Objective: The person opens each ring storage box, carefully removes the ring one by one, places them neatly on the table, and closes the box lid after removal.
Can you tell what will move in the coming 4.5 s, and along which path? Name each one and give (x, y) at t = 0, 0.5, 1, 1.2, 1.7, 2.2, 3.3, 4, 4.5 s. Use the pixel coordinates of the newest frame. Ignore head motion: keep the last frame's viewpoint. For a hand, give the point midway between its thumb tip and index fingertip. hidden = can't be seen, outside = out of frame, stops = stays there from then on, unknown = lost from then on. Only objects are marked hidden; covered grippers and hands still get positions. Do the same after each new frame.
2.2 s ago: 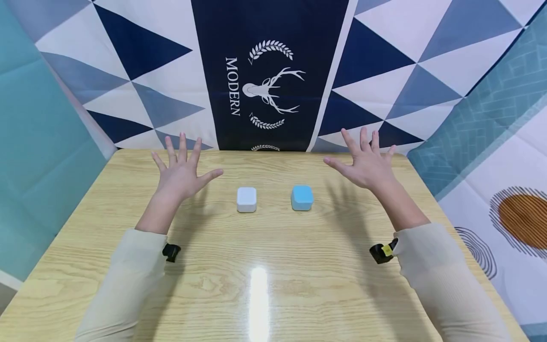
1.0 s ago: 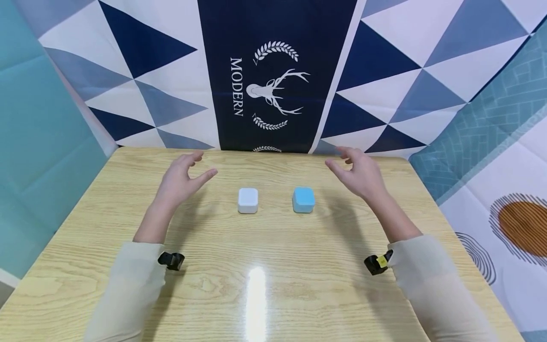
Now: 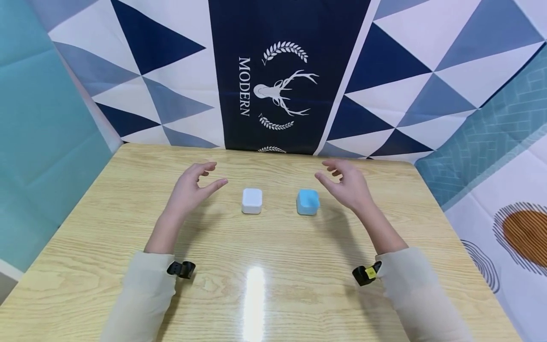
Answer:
left hand: (230, 172) (236, 180) (241, 185) (243, 187) (246, 191) (248, 195) (253, 197) stops
right hand: (328, 169) (314, 176) (305, 182) (301, 183) (294, 186) (289, 191) (277, 195) (270, 196) (266, 198)

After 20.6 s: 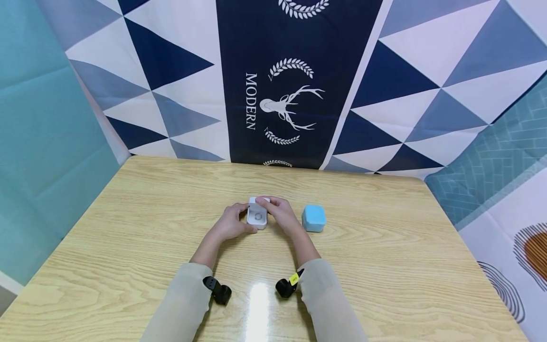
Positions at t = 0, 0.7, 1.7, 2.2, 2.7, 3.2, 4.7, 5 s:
right hand: (265, 199) (265, 199) (267, 199) (267, 196) (271, 196) (276, 196) (274, 213) (270, 217)

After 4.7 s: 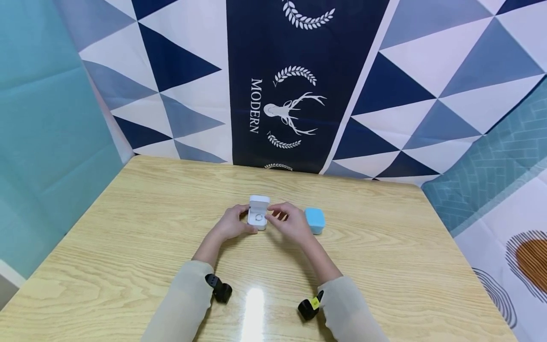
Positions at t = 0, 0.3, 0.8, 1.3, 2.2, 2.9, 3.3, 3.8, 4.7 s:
right hand: (275, 214) (271, 218) stops

